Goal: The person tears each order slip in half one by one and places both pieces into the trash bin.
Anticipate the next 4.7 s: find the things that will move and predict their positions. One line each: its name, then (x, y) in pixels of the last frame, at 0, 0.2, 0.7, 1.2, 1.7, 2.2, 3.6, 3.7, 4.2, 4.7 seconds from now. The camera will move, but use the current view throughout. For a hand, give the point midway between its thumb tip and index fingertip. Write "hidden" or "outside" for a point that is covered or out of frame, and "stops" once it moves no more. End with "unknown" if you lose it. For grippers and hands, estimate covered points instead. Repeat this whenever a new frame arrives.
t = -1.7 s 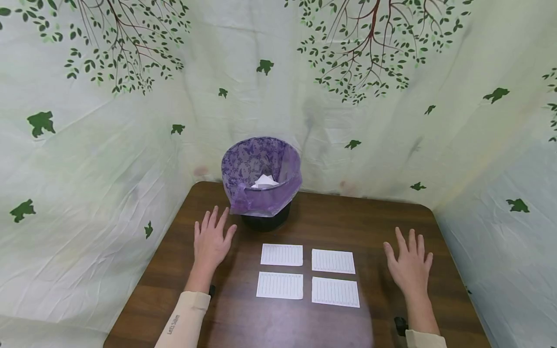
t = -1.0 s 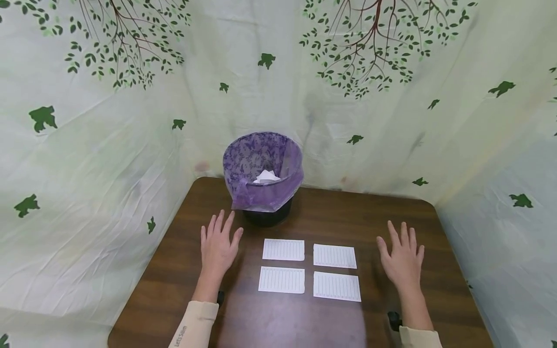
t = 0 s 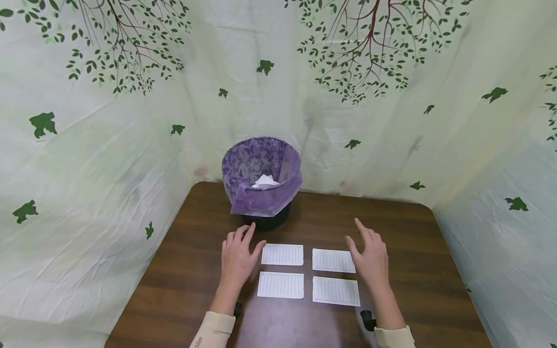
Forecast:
left hand: (253, 232) (257, 234) (261, 236) (265, 240) (266, 242) (268, 245) (273, 245) stops
right hand: (343, 229) (339, 229) (328, 234) (315, 239) (305, 243) (297, 244) (281, 246) stops

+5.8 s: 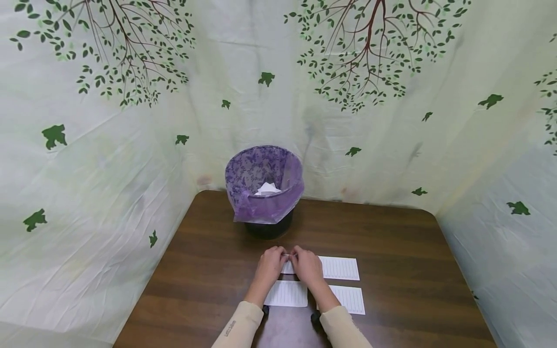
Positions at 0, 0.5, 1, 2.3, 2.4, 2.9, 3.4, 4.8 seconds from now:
white lined order slip: (288, 264) (295, 264) (301, 265) (305, 262) (305, 262) (306, 260) (307, 260) (297, 252)
left hand: (279, 255) (287, 254) (296, 254) (300, 253) (300, 253) (300, 252) (297, 249) (287, 247)
right hand: (284, 256) (291, 254) (298, 256) (304, 254) (304, 253) (307, 251) (310, 251) (330, 249)

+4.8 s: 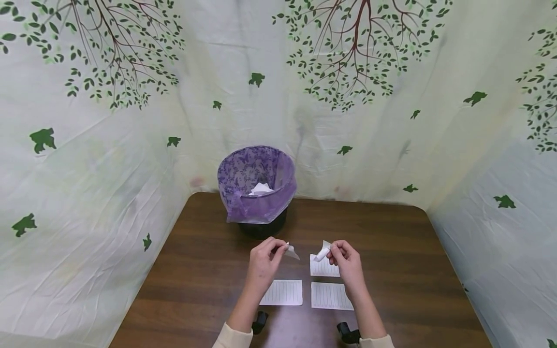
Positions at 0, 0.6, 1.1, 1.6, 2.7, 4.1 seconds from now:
white lined order slip: (290, 250) (284, 243) (269, 214) (252, 184) (255, 188) hidden
torn half of white order slip: (323, 251) (318, 245) (302, 216) (281, 186) (269, 186) hidden
left hand: (280, 246) (272, 240) (258, 214) (244, 186) (244, 180) (253, 201)
right hand: (322, 247) (318, 241) (302, 212) (281, 183) (265, 179) (288, 196)

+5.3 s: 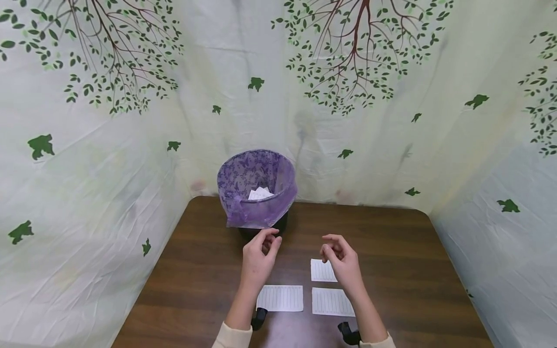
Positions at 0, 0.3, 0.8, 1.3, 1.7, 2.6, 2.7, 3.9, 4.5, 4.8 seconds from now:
left hand: (272, 235) (273, 244) (271, 256) (273, 266) (272, 274) (270, 284) (269, 285) (271, 292) stops
right hand: (315, 242) (311, 247) (297, 258) (288, 267) (284, 273) (278, 285) (277, 286) (275, 293) stops

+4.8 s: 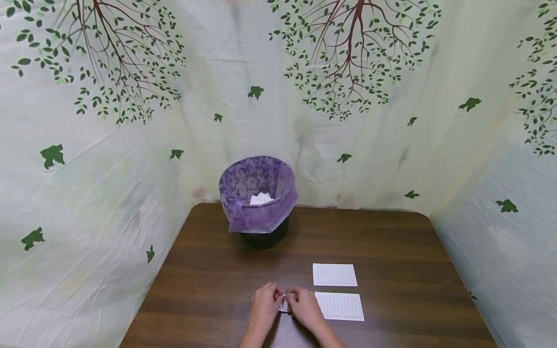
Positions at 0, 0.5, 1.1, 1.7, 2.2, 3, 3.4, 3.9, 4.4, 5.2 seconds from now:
white lined order slip: (284, 303) (288, 294) (292, 285) (294, 278) (297, 272) (297, 264) (297, 263) (294, 266) (275, 266) (271, 247)
torn half of white order slip: hidden hidden hidden hidden hidden hidden hidden hidden (312, 263) (305, 240)
left hand: (274, 295) (279, 282) (284, 276) (287, 272) (286, 270) (281, 262) (278, 260) (272, 260) (264, 257) (260, 242)
right hand: (278, 295) (282, 287) (286, 277) (288, 273) (289, 271) (292, 268) (294, 268) (297, 268) (304, 267) (297, 244)

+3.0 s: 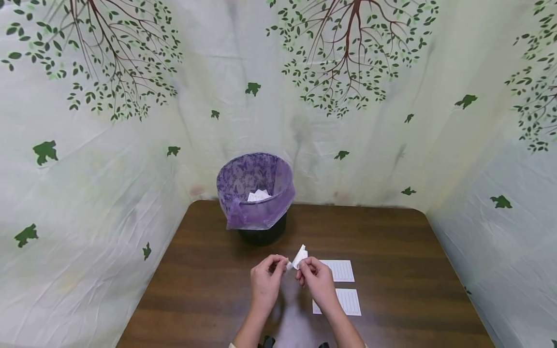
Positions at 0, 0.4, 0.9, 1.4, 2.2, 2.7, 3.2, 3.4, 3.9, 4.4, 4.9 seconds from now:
white lined order slip: (295, 261) (295, 261) (292, 263) (272, 263) (268, 244) (253, 208) (247, 192) (248, 190) (252, 190) (254, 191) (256, 197)
torn half of white order slip: hidden hidden hidden (310, 260) (302, 237) (287, 197) (274, 185) (273, 184) (272, 182) (271, 183) hidden
left hand: (279, 259) (275, 257) (270, 257) (262, 254) (258, 240) (243, 205) (237, 188) (238, 184) stops
right hand: (290, 265) (291, 265) (295, 265) (302, 264) (295, 241) (279, 204) (266, 189) (264, 187) (260, 186) (257, 188) (255, 188)

